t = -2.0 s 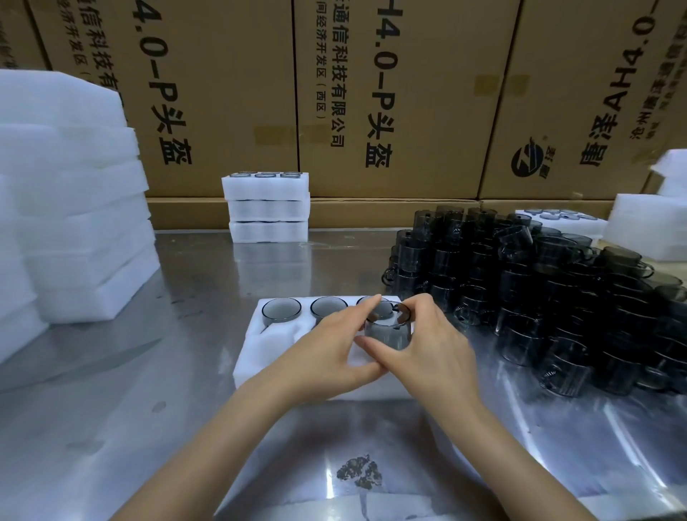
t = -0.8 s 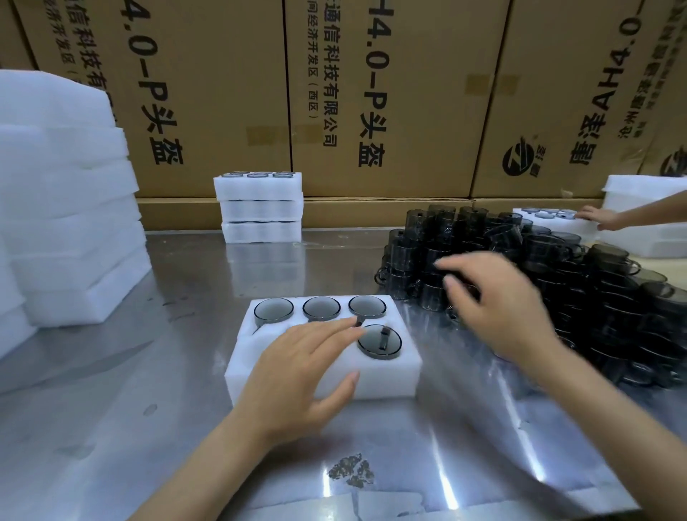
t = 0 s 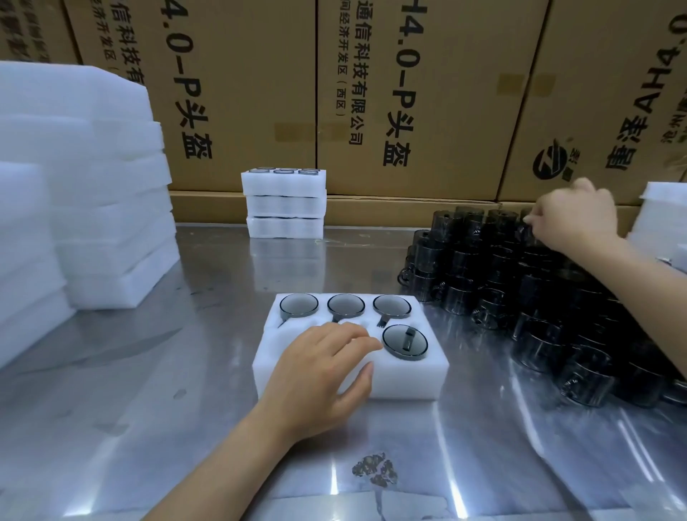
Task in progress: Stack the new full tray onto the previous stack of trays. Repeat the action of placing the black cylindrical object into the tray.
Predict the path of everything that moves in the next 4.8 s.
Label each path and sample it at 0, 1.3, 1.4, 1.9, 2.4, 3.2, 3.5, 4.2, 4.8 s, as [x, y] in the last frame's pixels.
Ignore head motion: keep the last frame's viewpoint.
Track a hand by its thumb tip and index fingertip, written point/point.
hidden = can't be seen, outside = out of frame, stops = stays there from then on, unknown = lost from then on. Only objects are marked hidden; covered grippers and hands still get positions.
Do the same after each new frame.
smoky black glass cup: [534, 231] [354, 328] [354, 325] [351, 331] [348, 343] stops
smoky black glass cup: hidden hidden hidden hidden hidden [501, 222] [496, 223] [483, 206] [333, 307]
left hand: [368, 357]/[376, 344] [336, 326]/[340, 295] [340, 344]/[346, 297] [347, 375]/[355, 310] [344, 392]/[348, 313] [296, 330]/[310, 320] [298, 335]/[312, 332] [288, 325]/[302, 316] [362, 338]/[317, 267]
right hand: [530, 211]/[544, 222] [338, 342]/[354, 302] [331, 346]/[348, 304] [330, 351]/[340, 307] [344, 362]/[340, 309] [474, 249]/[474, 232] [495, 218]/[489, 211] [484, 205]/[484, 196] [320, 294]/[327, 283]

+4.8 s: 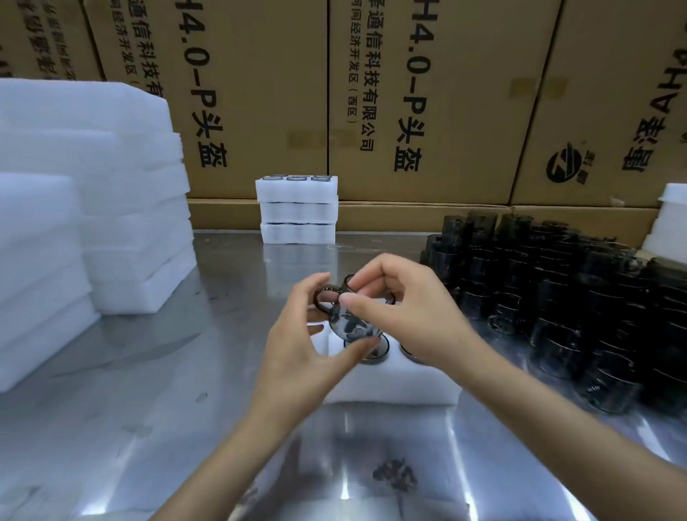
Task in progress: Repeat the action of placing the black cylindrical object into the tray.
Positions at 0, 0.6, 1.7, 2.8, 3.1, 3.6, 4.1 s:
white foam tray: [367, 350] [367, 350] [367, 350] [318, 290] [315, 274] [301, 154] [292, 158]
smoky black glass cup: [416, 351] [416, 351] [416, 351] [355, 288] [345, 258] [332, 146] [313, 145]
smoky black glass cup: [368, 348] hidden hidden [313, 287] [310, 259] [298, 138] [288, 144]
smoky black glass cup: [353, 312] [307, 326] [306, 349] [270, 282] [272, 256] [265, 130] [264, 144]
left hand: [381, 343]/[336, 273] [324, 367]/[317, 306] [319, 397]/[314, 318] [272, 280]/[271, 268] [266, 261]/[264, 259] [259, 251]/[263, 246] [268, 260]/[270, 249]
right hand: [340, 298]/[347, 288] [274, 342]/[311, 303] [307, 367]/[307, 315] [368, 292]/[369, 271] [357, 269]/[359, 257] [344, 156]/[342, 157] [318, 146]/[330, 154]

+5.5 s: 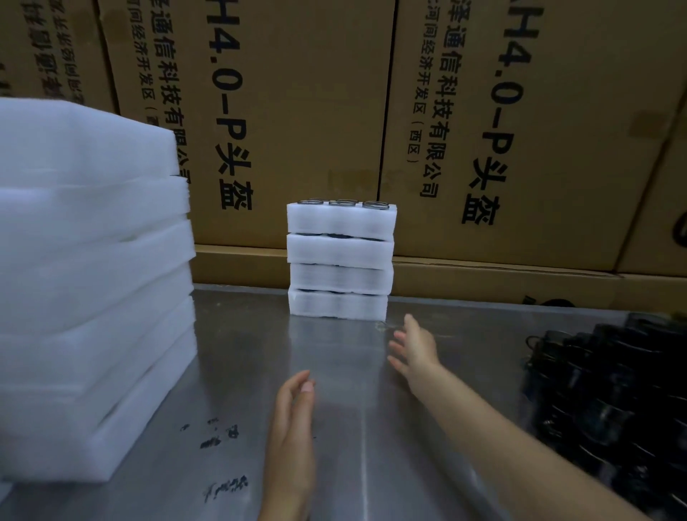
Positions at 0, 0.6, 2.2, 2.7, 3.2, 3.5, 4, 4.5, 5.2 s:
smoky black glass cup: hidden [644, 368] [644, 368] [644, 368] [644, 368] [644, 368] [645, 363] [641, 348] outside
left hand: [306, 381]/[315, 370] [314, 483]/[327, 471] outside unknown
right hand: [405, 317]/[393, 324] outside outside unknown

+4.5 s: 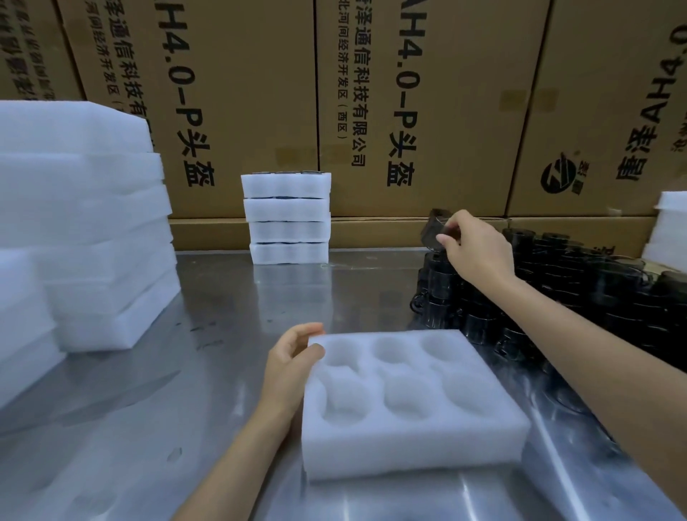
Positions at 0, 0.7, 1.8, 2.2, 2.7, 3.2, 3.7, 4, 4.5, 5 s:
smoky black glass cup: [440, 230] [354, 317] [346, 317] [340, 323] [341, 333] stops
smoky black glass cup: hidden [480, 242] [480, 242] [480, 242] [480, 242] [480, 242] [477, 237] [476, 242] [427, 273] [396, 312]
left hand: [327, 350]/[326, 330] [355, 332]/[339, 290] [342, 366]/[329, 292] [346, 366]/[341, 299] [332, 354]/[337, 292] [335, 358]/[347, 319] [323, 327]/[336, 325] [324, 332]/[336, 325] [325, 331]/[339, 326] [335, 330]/[337, 293]
right hand: [441, 231]/[448, 230] [366, 320]/[365, 316] [353, 316]/[363, 332] [343, 323]/[350, 329] [356, 324]/[339, 293] [349, 343]/[337, 320] [467, 231]/[478, 219] [466, 241]/[485, 231] [419, 270]/[427, 284] [406, 322]/[402, 324]

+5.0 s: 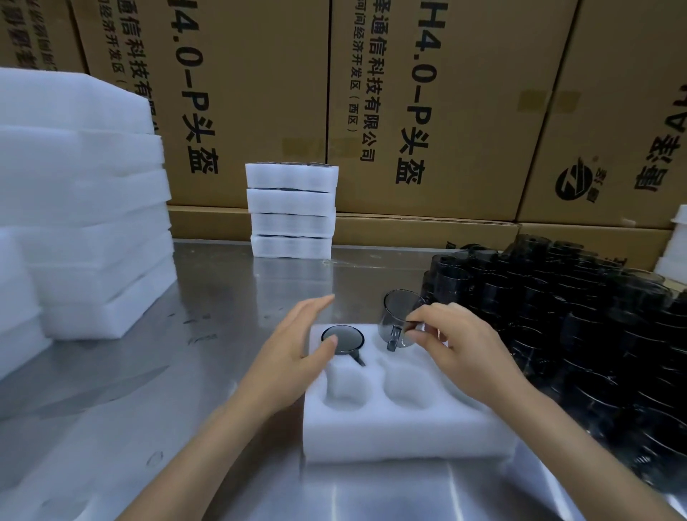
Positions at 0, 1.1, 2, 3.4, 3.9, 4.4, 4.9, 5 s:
smoky black glass cup: [400, 318] [397, 331] [394, 339] stops
smoky black glass cup: hidden [530, 252] [530, 252] [482, 288] [490, 326] [447, 335] [449, 341] [450, 341]
left hand: [334, 333]/[338, 293] [396, 341]/[387, 291] [349, 303]/[366, 293] [358, 356]/[352, 310] [356, 353]/[348, 308] [356, 351]/[350, 312] [356, 350]/[349, 311] [356, 348]/[349, 306]
right hand: [410, 329]/[406, 331] [399, 353]/[399, 317] [437, 289]/[430, 276] [480, 305]/[469, 303] [477, 302]/[471, 329] [427, 339]/[450, 347] [423, 340]/[463, 359] [423, 343]/[448, 354]

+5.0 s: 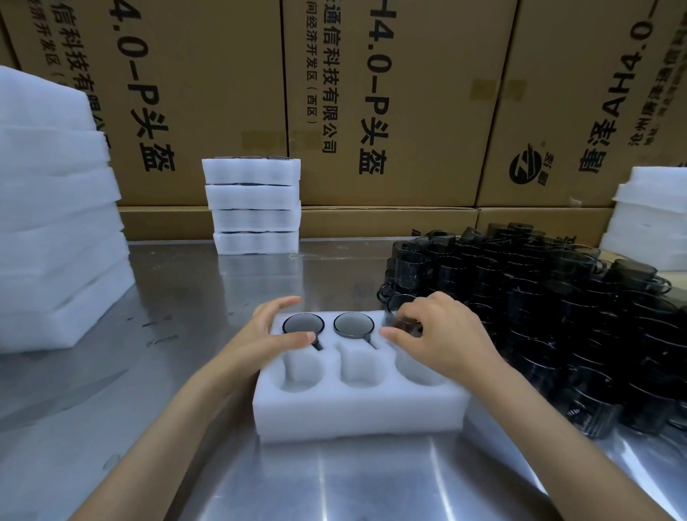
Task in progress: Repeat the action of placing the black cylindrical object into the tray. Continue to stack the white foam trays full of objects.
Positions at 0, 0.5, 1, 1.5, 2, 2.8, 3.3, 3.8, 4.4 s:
smoky black glass cup: hidden [573, 267] [573, 267] [574, 267] [433, 331] [421, 357] [422, 369] stops
smoky black glass cup: hidden hidden hidden hidden hidden hidden hidden [535, 282] [478, 287]
left hand: [315, 335]/[309, 296] [392, 346]/[396, 307] [384, 335]/[391, 309] [358, 338]/[375, 333] [340, 358]/[356, 344] [348, 361]/[362, 356] [411, 400]/[411, 345] [394, 401]/[398, 371] [343, 345]/[348, 333]
right hand: [380, 325]/[405, 334] [404, 325]/[388, 299] [402, 314]/[398, 289] [537, 265]/[563, 265] [436, 345]/[448, 348] [424, 380]/[427, 371] [402, 405]/[393, 336] [472, 300]/[474, 271] [476, 273]/[472, 252]

